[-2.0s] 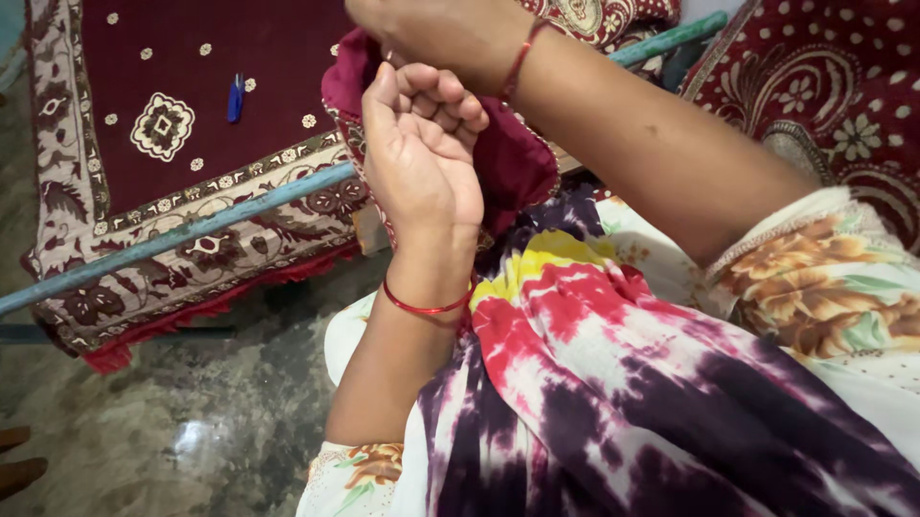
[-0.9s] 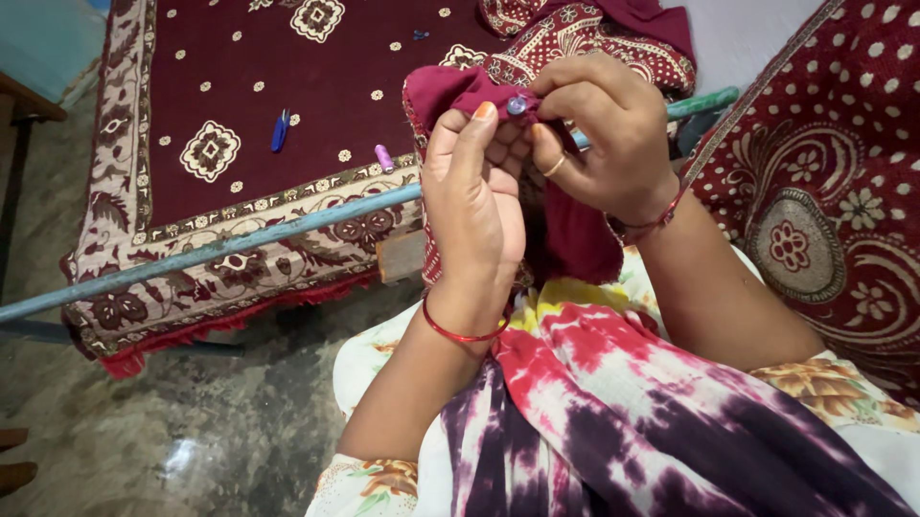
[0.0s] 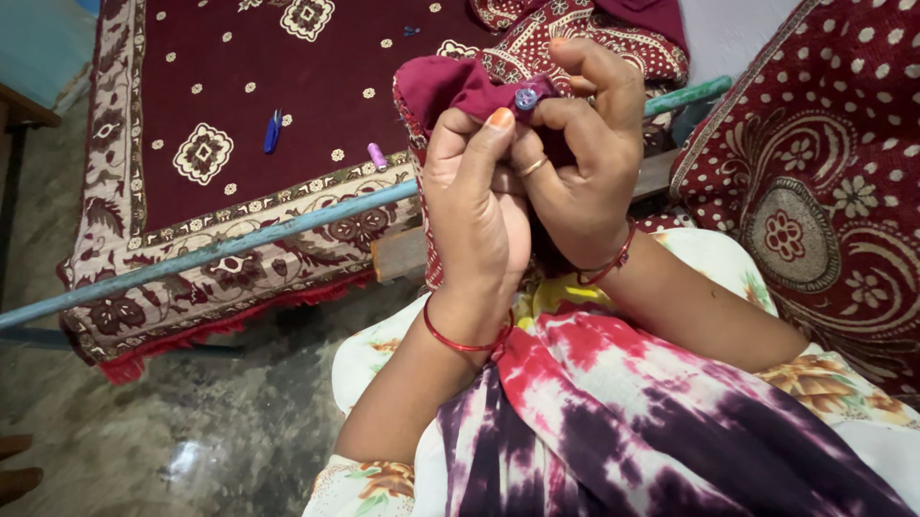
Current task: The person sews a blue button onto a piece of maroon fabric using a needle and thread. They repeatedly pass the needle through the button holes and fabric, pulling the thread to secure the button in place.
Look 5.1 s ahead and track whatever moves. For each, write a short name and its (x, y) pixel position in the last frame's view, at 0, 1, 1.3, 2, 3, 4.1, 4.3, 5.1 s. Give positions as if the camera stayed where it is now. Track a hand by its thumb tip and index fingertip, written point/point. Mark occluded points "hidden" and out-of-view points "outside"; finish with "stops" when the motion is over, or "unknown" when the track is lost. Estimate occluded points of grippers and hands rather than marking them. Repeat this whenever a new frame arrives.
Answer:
blue button: (526, 99) (516, 94) (511, 89) (509, 95) (517, 104) (525, 104) (525, 103) (536, 108)
sewing needle with pink thread: hidden (522, 134) (541, 129) hidden hidden (528, 126) (522, 148) (532, 146)
left hand: (497, 118)/(491, 123) (486, 106)/(475, 111) (485, 110)/(473, 117) (475, 118)/(467, 123) (489, 125)/(480, 125) (495, 128)/(486, 128) (496, 125)/(484, 130) (507, 131)/(495, 133)
right hand: (507, 130)/(533, 116) (528, 154)/(552, 145) (574, 131)/(586, 115) (514, 131)/(536, 106) (505, 142)/(534, 129) (522, 140)/(537, 142) (516, 175)/(532, 173) (522, 164)/(542, 165)

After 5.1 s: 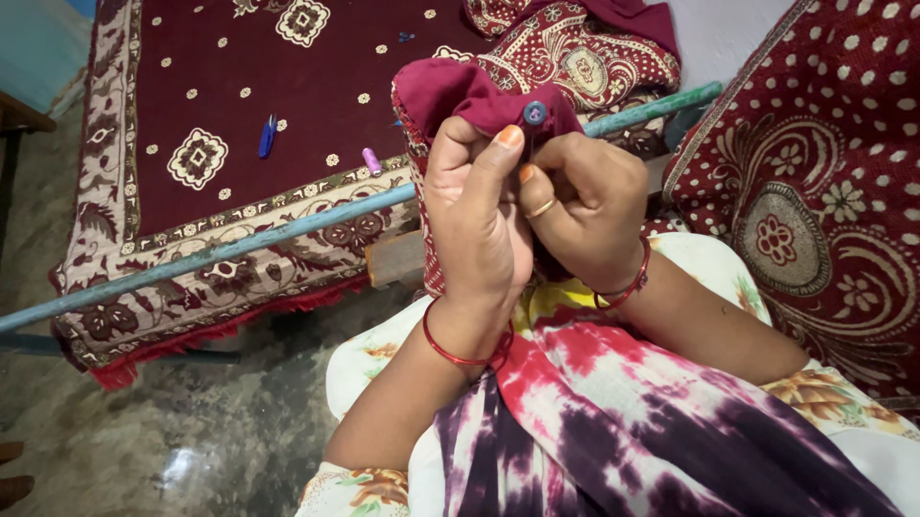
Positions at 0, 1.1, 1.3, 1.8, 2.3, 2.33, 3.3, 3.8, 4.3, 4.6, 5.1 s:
maroon fabric with patterned border: (467, 92) (472, 99) (472, 98) (477, 97) (479, 96) (479, 96) (465, 98) (449, 109) (412, 127) (422, 108) (425, 123)
blue button: (535, 113) (539, 130) (543, 122) (550, 120) (551, 116) (551, 116) (525, 121) (503, 104) (491, 119) (494, 111) (496, 141)
left hand: (506, 136)/(494, 138) (514, 143)/(498, 144) (512, 141)/(500, 143) (521, 141)/(509, 139) (520, 138)/(504, 142) (521, 138)/(506, 142) (503, 139)/(494, 136) (459, 146)/(486, 159) (465, 145)/(442, 125) (475, 121)/(466, 115) (480, 140)/(482, 155)
right hand: (521, 169)/(541, 170) (505, 187)/(514, 169) (507, 181)/(525, 174) (529, 166)/(542, 167) (517, 164)/(559, 153) (517, 164)/(560, 151) (513, 155)/(547, 155) (516, 119)/(524, 101) (514, 128)/(518, 109) (499, 130)/(512, 96) (503, 154)/(506, 120)

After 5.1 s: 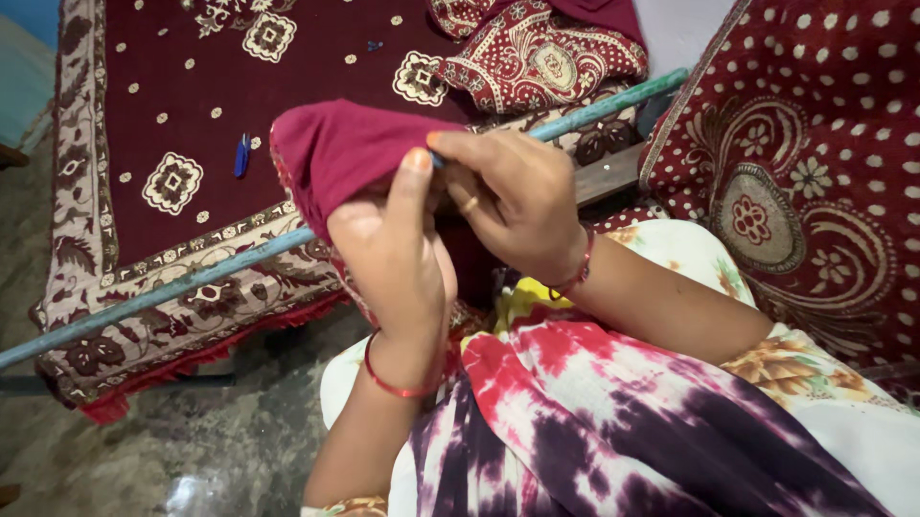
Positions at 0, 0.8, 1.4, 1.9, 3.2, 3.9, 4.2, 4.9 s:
maroon fabric with patterned border: (362, 148) (356, 172) (371, 165) (384, 151) (369, 157) (350, 125) stops
blue button: (436, 158) (424, 170) (437, 168) (452, 144) (443, 153) (422, 119) (423, 109) (426, 118)
left hand: (419, 159)/(423, 174) (408, 177)/(412, 173) (417, 176)/(419, 170) (433, 159)/(447, 193) (427, 173)/(426, 167) (401, 131)/(408, 137) (396, 116)/(404, 117) (403, 114)/(406, 117)
right hand: (445, 170)/(440, 138) (449, 196)/(439, 149) (481, 188)/(451, 126) (484, 190)/(477, 175) (458, 180)/(473, 175) (438, 144)/(448, 135) (437, 135)/(444, 128) (444, 137)/(442, 124)

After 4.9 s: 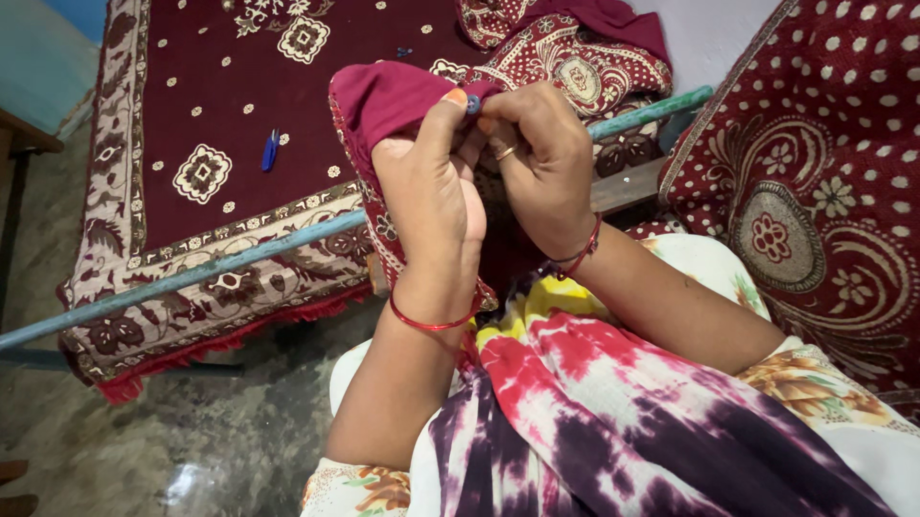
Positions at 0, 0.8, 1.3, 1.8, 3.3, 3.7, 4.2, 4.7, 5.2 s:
maroon fabric with patterned border: (400, 101) (399, 104) (401, 103) (403, 99) (427, 107) (429, 106) (422, 110) stops
blue button: (473, 105) (476, 110) (478, 105) (482, 109) (503, 119) (505, 120) (495, 121) stops
left hand: (451, 99)/(454, 103) (457, 106)/(457, 112) (466, 114)/(465, 134) (474, 109)/(461, 126) (492, 115)/(480, 116) (496, 118)/(481, 124) (486, 121)/(470, 114) stops
right hand: (488, 126)/(489, 111) (506, 130)/(491, 110) (494, 129)/(495, 112) (523, 139)/(495, 104) (505, 101)/(515, 100) (520, 94)/(526, 88) (528, 111)/(526, 84) (526, 92)/(531, 98) (509, 124)/(507, 85)

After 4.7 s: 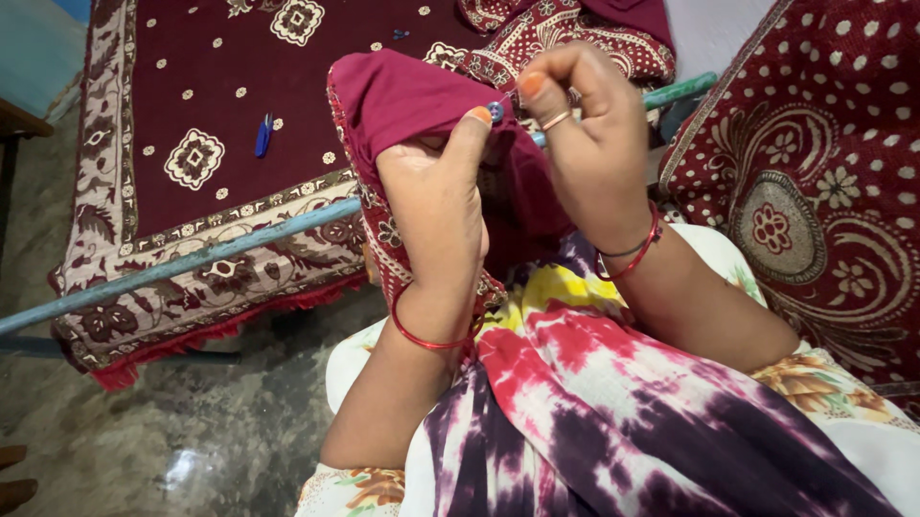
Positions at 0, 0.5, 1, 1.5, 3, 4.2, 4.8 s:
sewing needle with pink thread: (510, 89) (504, 94) (553, 55) hidden (505, 107) (520, 107) (526, 104)
left hand: (483, 116)/(467, 108) (487, 115)/(471, 107) (488, 116)/(468, 111) (487, 111)/(480, 121) (483, 117)/(473, 132) (487, 119)/(468, 113) (484, 120)/(468, 107)
right hand: (527, 82)/(532, 88) (510, 116)/(508, 74) (565, 43)/(567, 51) (503, 106)/(513, 104) (509, 106)/(524, 111) (555, 81)/(535, 52) (550, 101)/(536, 86)

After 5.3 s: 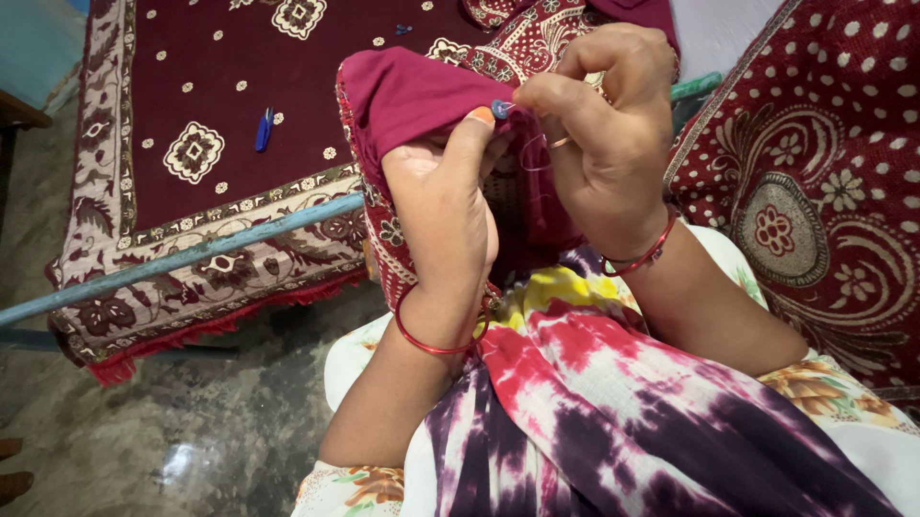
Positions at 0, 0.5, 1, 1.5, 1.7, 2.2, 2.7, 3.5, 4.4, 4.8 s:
sewing needle with pink thread: (512, 106) (507, 103) (528, 101) (523, 102) (523, 102) (524, 105) (526, 115) (530, 118) (529, 102) hidden
left hand: (481, 111)/(471, 100) (484, 111)/(472, 99) (497, 115)/(484, 105) (497, 109)/(485, 105) (498, 111)/(486, 107) (499, 112)/(485, 108) (500, 113)/(495, 115) (499, 112)/(484, 119) (491, 104)/(485, 104) (489, 113)/(478, 98)
right hand: (537, 104)/(524, 96) (525, 98)/(519, 92) (535, 98)/(552, 83) (528, 106)/(540, 98) (523, 107)/(538, 100) (535, 100)/(550, 89) (539, 110)/(549, 95) (543, 103)/(558, 98) (529, 133)/(552, 91) (527, 130)/(533, 93)

